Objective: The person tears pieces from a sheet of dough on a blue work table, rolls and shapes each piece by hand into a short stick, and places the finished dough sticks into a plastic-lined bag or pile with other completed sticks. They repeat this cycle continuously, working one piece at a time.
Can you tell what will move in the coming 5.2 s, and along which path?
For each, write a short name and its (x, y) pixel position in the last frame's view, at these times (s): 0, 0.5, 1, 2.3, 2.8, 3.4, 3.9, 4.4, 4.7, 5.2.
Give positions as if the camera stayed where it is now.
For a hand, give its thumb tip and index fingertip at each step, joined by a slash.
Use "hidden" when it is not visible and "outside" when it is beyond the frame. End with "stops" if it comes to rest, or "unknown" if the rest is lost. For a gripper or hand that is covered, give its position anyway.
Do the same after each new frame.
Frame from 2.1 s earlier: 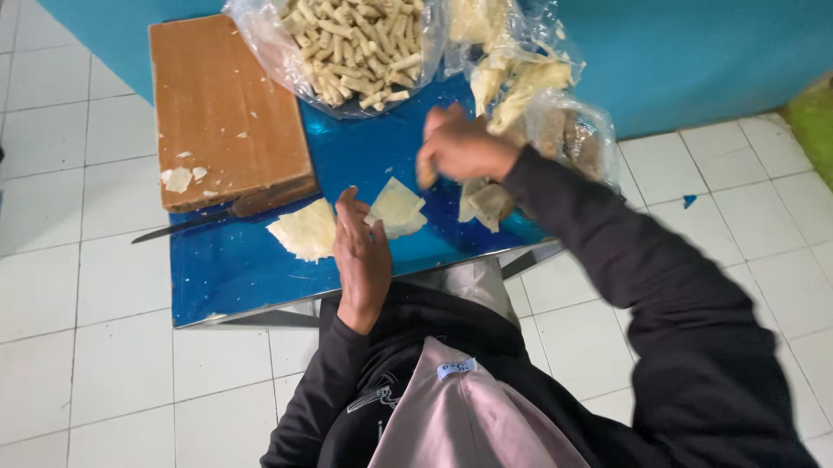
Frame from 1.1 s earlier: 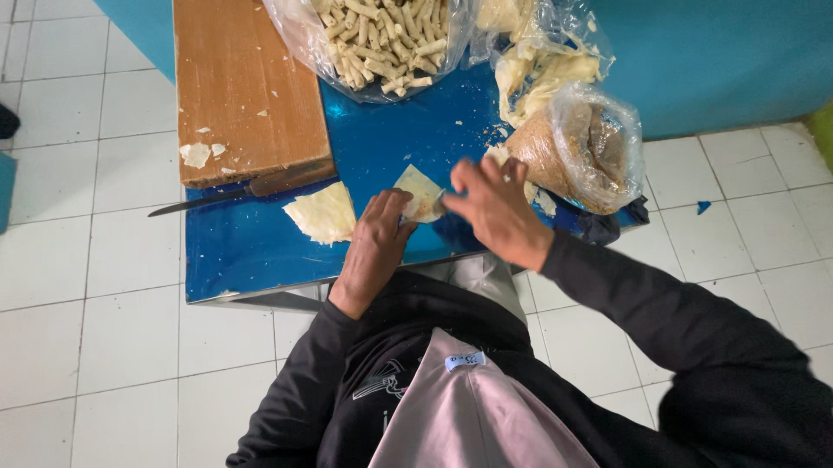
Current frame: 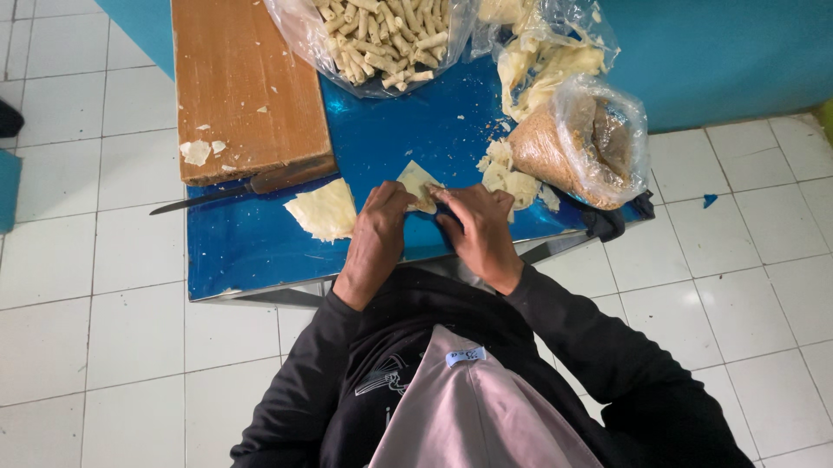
thin dough wrapper: (418, 187) (415, 188) (415, 187) (410, 182) (410, 168) (446, 121) hidden hidden hidden hidden
left hand: (402, 209)/(414, 199) (407, 201)/(413, 195) (409, 205)/(409, 201) (402, 200)/(398, 180) (396, 230)/(405, 199) (398, 225)/(406, 197) (399, 192)/(386, 186) (404, 198)/(401, 179) (430, 212)/(433, 191) (404, 204)/(389, 190)
right hand: (440, 219)/(431, 195) (425, 192)/(428, 191) (424, 205)/(426, 199) (420, 191)/(420, 183) (431, 168)/(397, 139) (449, 118)/(443, 79) (623, 107)/(611, 124) (621, 160)/(614, 163) (610, 161)/(604, 159) (427, 188)/(425, 185)

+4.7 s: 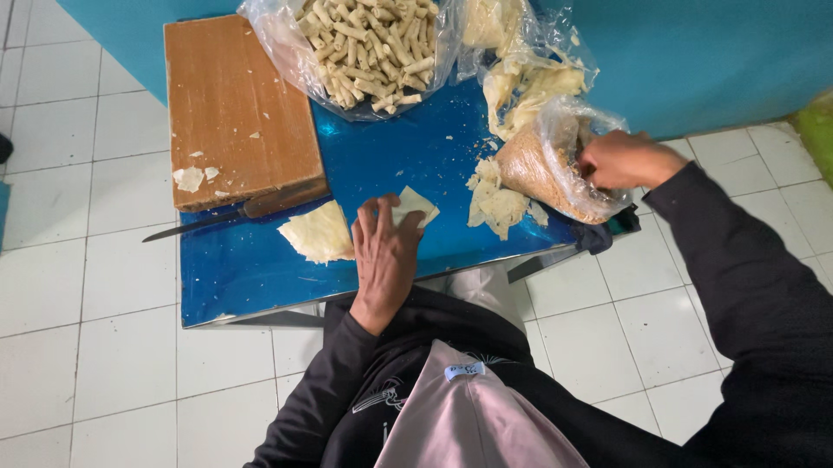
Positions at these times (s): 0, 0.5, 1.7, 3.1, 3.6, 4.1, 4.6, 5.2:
left hand: (420, 234)/(422, 213) (394, 227)/(380, 214) (412, 238)/(417, 218) (420, 248)/(419, 223) (419, 211)/(416, 213) (414, 222)/(412, 219) (411, 209)/(408, 208) (402, 215)/(403, 198)
right hand: (596, 179)/(590, 177) (417, 210)/(415, 206) (448, 234)/(437, 227) (430, 233)/(430, 225) (430, 217)/(433, 214) (424, 226)/(428, 218) (425, 219)/(427, 209) (443, 219)/(424, 199)

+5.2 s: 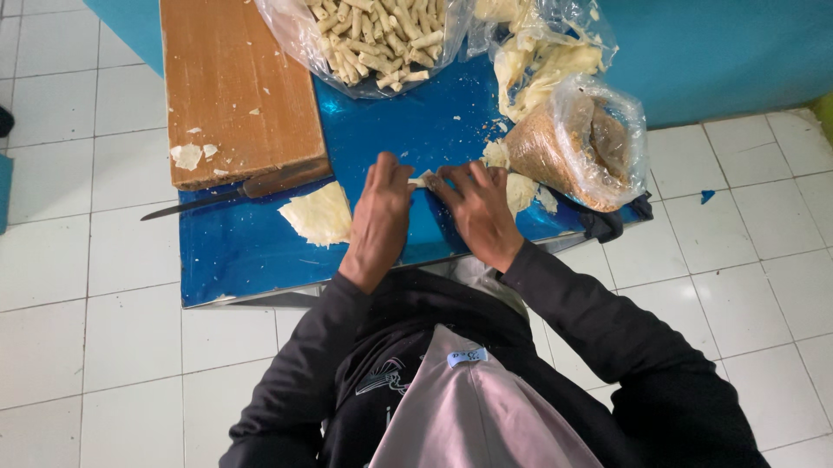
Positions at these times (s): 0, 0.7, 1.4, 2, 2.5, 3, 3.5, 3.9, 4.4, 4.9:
stack of pale dough sheets: (318, 214) (322, 215) (324, 215) (346, 203) (359, 213) (354, 213) (322, 217) (315, 215) stops
thin dough wrapper: (420, 181) (418, 163) (368, 130) hidden hidden hidden hidden hidden hidden hidden
thin dough wrapper: hidden hidden hidden hidden (363, 193) (378, 182) (410, 165) (419, 177) stops
left hand: (408, 193)/(409, 174) (308, 221)/(278, 215) (316, 218)/(281, 206) (313, 196)/(323, 186) (352, 205)/(333, 189) (345, 206)/(329, 188) (306, 210)/(280, 186) (395, 188)/(369, 176) (396, 192)/(377, 180) (392, 190)/(375, 181)
right hand: (451, 198)/(431, 176) (427, 169)/(430, 160) (382, 130)/(384, 125) (339, 224)/(344, 198) (377, 188)/(374, 194) (396, 178)/(386, 178) (415, 181)/(414, 169) (536, 72)/(508, 75) (527, 102)/(509, 100) (437, 175)/(413, 167)

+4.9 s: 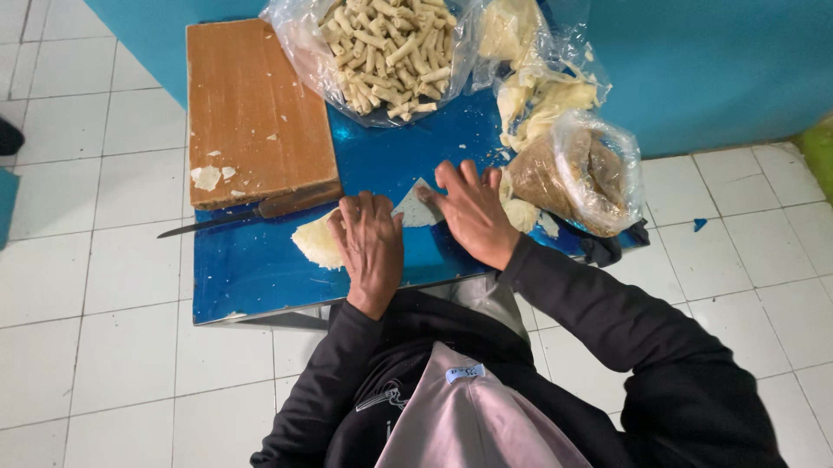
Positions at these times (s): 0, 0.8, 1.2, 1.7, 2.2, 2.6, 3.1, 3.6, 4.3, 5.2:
left hand: (400, 216)/(385, 208) (404, 206)/(401, 209) (403, 210)/(405, 204) (402, 209)/(402, 195) (404, 204)/(397, 185) (425, 224)/(413, 195) (423, 222)/(424, 212) (428, 229)/(425, 209) (420, 206)/(424, 202) (420, 201)/(423, 196)
right hand: (443, 203)/(421, 195) (620, 131)/(591, 139) (620, 188)/(601, 198) (589, 134)/(567, 150) (438, 193)/(419, 196) (477, 211)/(437, 204) (470, 201)/(460, 201) (452, 220)/(450, 204) (437, 195)/(442, 196) (431, 202)/(433, 197)

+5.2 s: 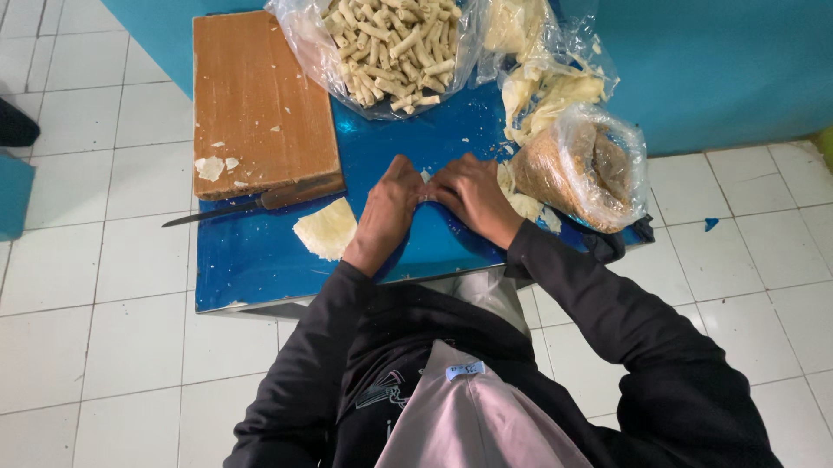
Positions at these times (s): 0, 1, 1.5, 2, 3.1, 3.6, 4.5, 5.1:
thin dough wrapper: (426, 186) (429, 187) (427, 188) (421, 186) (415, 167) (389, 109) hidden hidden
left hand: (419, 193)/(422, 188) (420, 198)/(417, 191) (419, 202)/(419, 192) (417, 197)/(416, 182) (345, 197)/(348, 191) (319, 231)/(288, 220) (328, 228)/(312, 218) (327, 224)/(313, 213)
right hand: (431, 194)/(433, 189) (454, 201)/(451, 194) (439, 193)/(443, 190) (434, 193)/(435, 185) (426, 176)/(420, 165) (398, 110)/(402, 113) (339, 224)/(347, 219) (371, 201)/(369, 206)

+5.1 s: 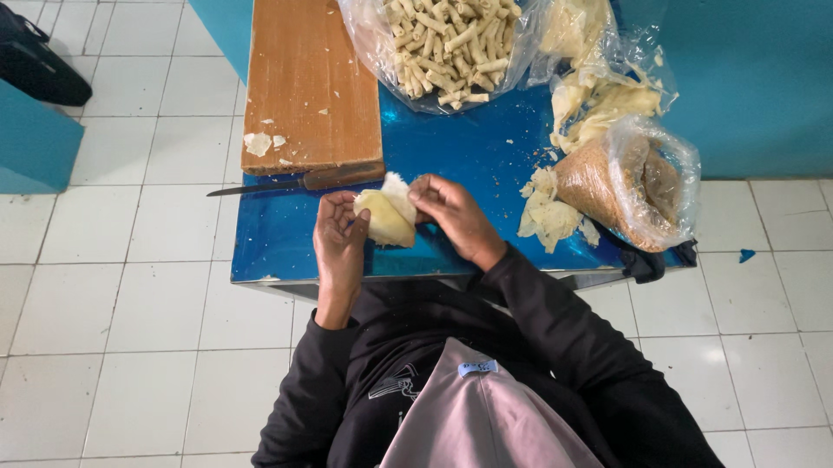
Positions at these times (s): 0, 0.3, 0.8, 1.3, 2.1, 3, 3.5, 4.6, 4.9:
thin dough wrapper: (398, 191) (419, 197) (441, 187) (455, 188) stops
left hand: (368, 212)/(355, 199) (363, 209)/(351, 196) (364, 216)/(342, 184) (469, 229)/(458, 190) (468, 223)/(460, 191) (449, 217)/(443, 190) (445, 202)/(426, 188) (440, 194)/(438, 173) (442, 191)/(441, 171)
right hand: (414, 193)/(410, 199) (441, 185)/(438, 183) (454, 197)/(448, 189) (624, 117)/(592, 118) (579, 130)/(571, 133) (487, 184)/(458, 165) (558, 155)/(546, 165) (620, 170)/(620, 167) (449, 190)/(457, 185)

